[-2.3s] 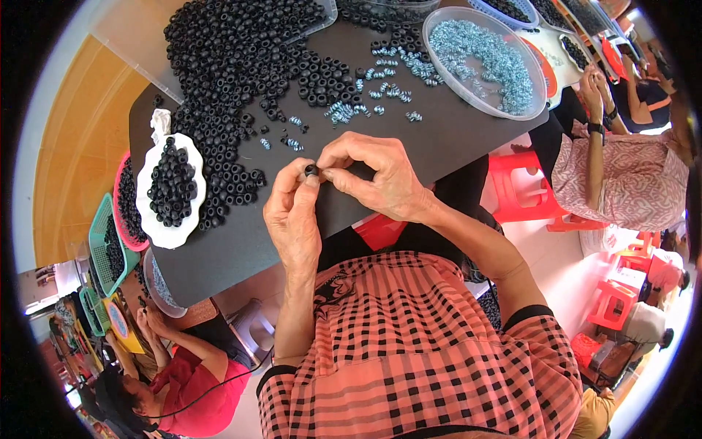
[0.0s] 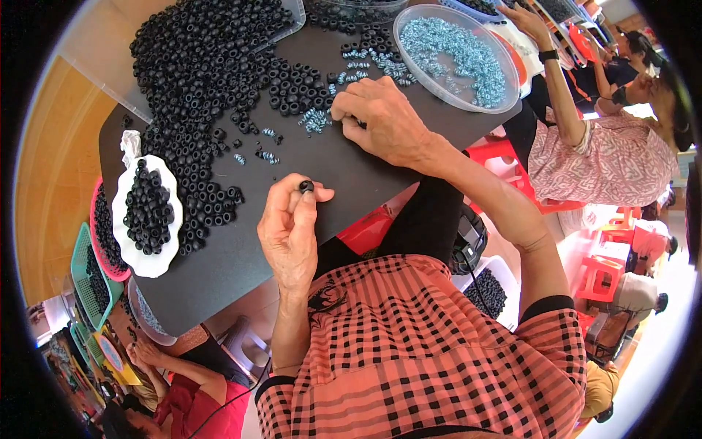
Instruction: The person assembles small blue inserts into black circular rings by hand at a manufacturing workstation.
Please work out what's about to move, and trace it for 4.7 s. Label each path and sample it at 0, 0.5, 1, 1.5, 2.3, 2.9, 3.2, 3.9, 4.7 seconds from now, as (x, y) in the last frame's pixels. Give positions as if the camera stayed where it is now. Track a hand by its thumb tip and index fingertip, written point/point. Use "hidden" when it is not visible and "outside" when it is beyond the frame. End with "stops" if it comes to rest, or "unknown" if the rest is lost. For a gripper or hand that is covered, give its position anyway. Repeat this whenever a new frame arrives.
right hand: (349, 120)/(346, 118) (353, 131)/(341, 125) (358, 144)/(349, 140) (344, 151)/(346, 148) (347, 157)/(335, 147) (341, 156)/(337, 152) (326, 176)/(314, 173) (324, 185)/(313, 183) (324, 191)/(312, 185)

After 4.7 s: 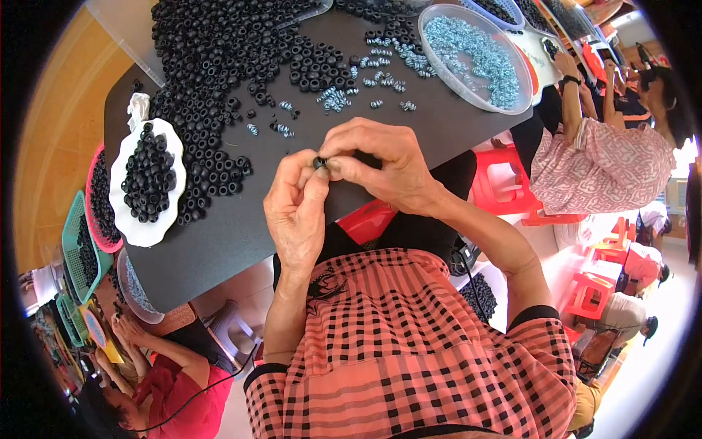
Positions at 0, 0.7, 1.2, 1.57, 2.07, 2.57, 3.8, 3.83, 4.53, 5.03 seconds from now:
black plastic ring: (319, 164) (330, 156) (323, 152) (327, 151) (333, 153) (336, 153) (337, 170) (337, 170) (320, 163) (315, 161)
left hand: (318, 169)/(319, 157) (326, 166)/(333, 155) (322, 160)/(331, 151) (325, 159)/(334, 149) (329, 157)/(342, 150) (332, 158)/(343, 150) (338, 176)/(339, 166) (338, 176)/(340, 166) (318, 169)/(325, 156) (311, 169)/(319, 154)
right hand: (337, 167)/(327, 159) (342, 151)/(335, 150) (336, 148)/(331, 149) (341, 150)/(340, 152) (346, 146)/(342, 149) (346, 148)/(341, 148) (261, 115)/(249, 110) (261, 116)/(249, 111) (331, 136)/(320, 129) (336, 156)/(325, 151)

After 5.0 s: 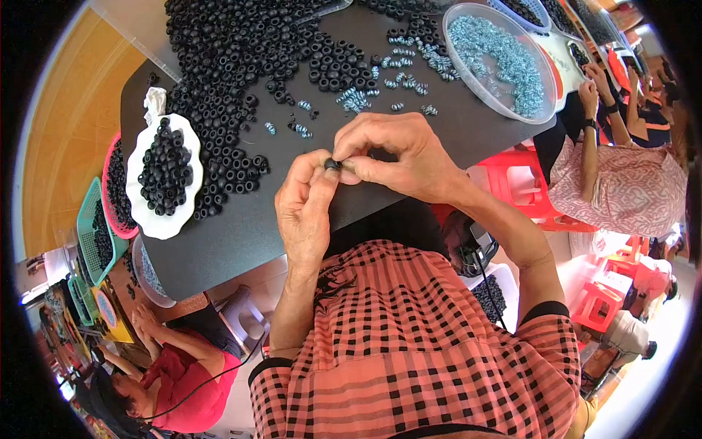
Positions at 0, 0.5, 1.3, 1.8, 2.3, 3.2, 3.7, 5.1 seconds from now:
black plastic ring: (331, 165) (325, 162) (328, 164) (329, 170) (329, 170) (317, 166) (321, 179) (328, 164)
left hand: (328, 172)/(336, 156) (325, 167)/(331, 153) (316, 168)/(332, 149) (316, 172)/(338, 157) (314, 170)/(335, 154) (310, 170)/(316, 161) (316, 182)/(327, 180) (311, 171)/(331, 158)
right hand: (353, 161)/(342, 156) (349, 167)/(334, 157) (333, 170)/(323, 144) (332, 181)/(320, 152) (332, 178)/(322, 151) (330, 176)/(323, 158) (332, 182)/(348, 175) (330, 176)/(320, 150)

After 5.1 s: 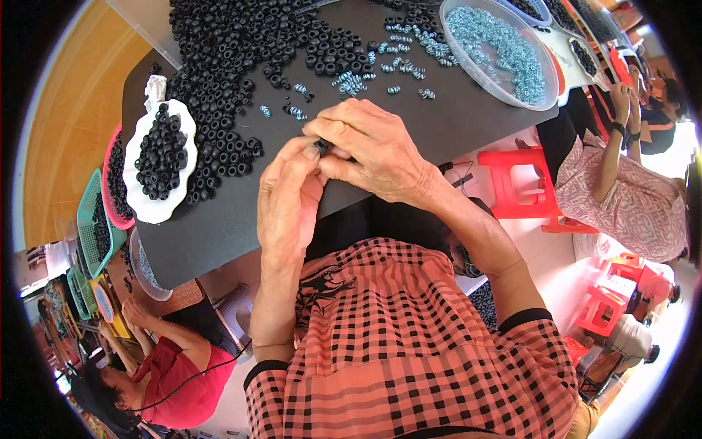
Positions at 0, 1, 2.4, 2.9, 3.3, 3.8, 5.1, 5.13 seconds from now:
black plastic ring: hidden hidden hidden hidden (258, 88) (290, 132) (328, 165) (328, 165)
left hand: (305, 152)/(326, 139) (305, 143)/(325, 138) (313, 154)/(341, 155) (319, 154)/(346, 156) (322, 153)/(345, 155) (269, 142)/(280, 127) (321, 171)/(329, 154) (322, 171)/(330, 154)
right hand: (325, 159)/(314, 131) (323, 155)/(314, 129) (269, 56)/(256, 52) (273, 77)/(257, 70) (268, 93)/(255, 87) (303, 139)/(293, 120) (330, 99)/(320, 90) (324, 105)/(315, 95)

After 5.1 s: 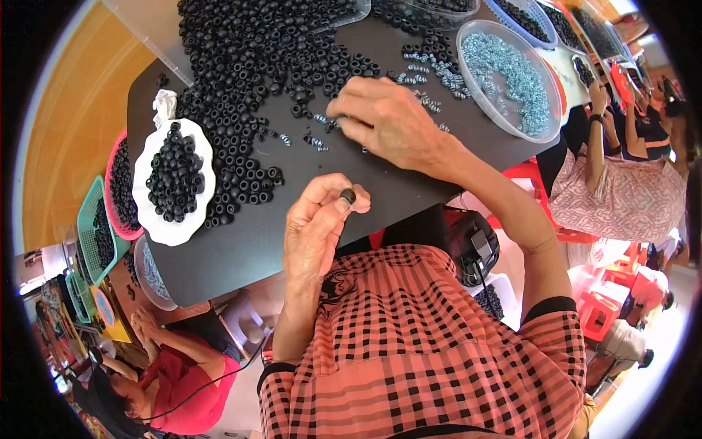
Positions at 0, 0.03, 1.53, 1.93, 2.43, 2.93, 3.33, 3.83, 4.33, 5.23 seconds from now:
black plastic ring: (348, 196) (348, 197) (335, 184) (336, 183) (333, 184) (349, 190) (348, 188) (341, 188) (348, 189) (342, 179)
small blue insert: hidden hidden (340, 158) (337, 176) hidden hidden hidden hidden hidden hidden
left hand: (341, 202)/(348, 186) (342, 202)/(349, 186) (329, 186)/(339, 174) (327, 186)/(339, 172) (327, 183)/(336, 169) (346, 195)/(354, 183) (343, 195)/(351, 180) (337, 188)/(345, 174) (347, 191)/(350, 179) (336, 183)/(344, 170)
right hand: (347, 129)/(338, 119) (342, 134)/(333, 124) (350, 157)/(337, 153) (346, 177)/(337, 174) (344, 183)/(338, 175) (293, 89)/(288, 79) (292, 97)/(285, 89) (350, 187)/(344, 180) (362, 193)/(354, 183) (352, 190)/(341, 171)

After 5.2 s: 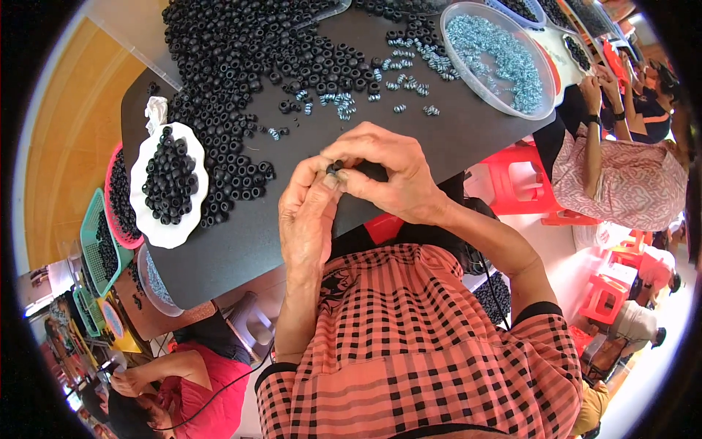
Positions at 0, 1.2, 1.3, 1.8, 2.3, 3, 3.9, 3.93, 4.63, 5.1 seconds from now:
black plastic ring: (333, 168) (344, 166) (344, 167) (343, 166) (343, 156) (338, 160) (342, 161) (341, 161) (347, 162) (352, 161)
left hand: (327, 172)/(335, 159) (334, 173)/(344, 158) (336, 170)/(345, 155) (344, 173)/(343, 161) (334, 163)/(342, 148) (331, 166)/(338, 152) (337, 165)/(343, 153) (338, 165)/(343, 154) (345, 165)/(350, 156) (346, 165)/(353, 155)
right hand: (344, 179)/(331, 159) (359, 175)/(341, 150) (360, 169)/(342, 150) (361, 166)/(351, 156) (358, 167)/(342, 137) (355, 163)/(341, 148) (358, 159)/(346, 152) (359, 158)/(348, 152) (369, 154)/(360, 147) (370, 152)/(360, 144)

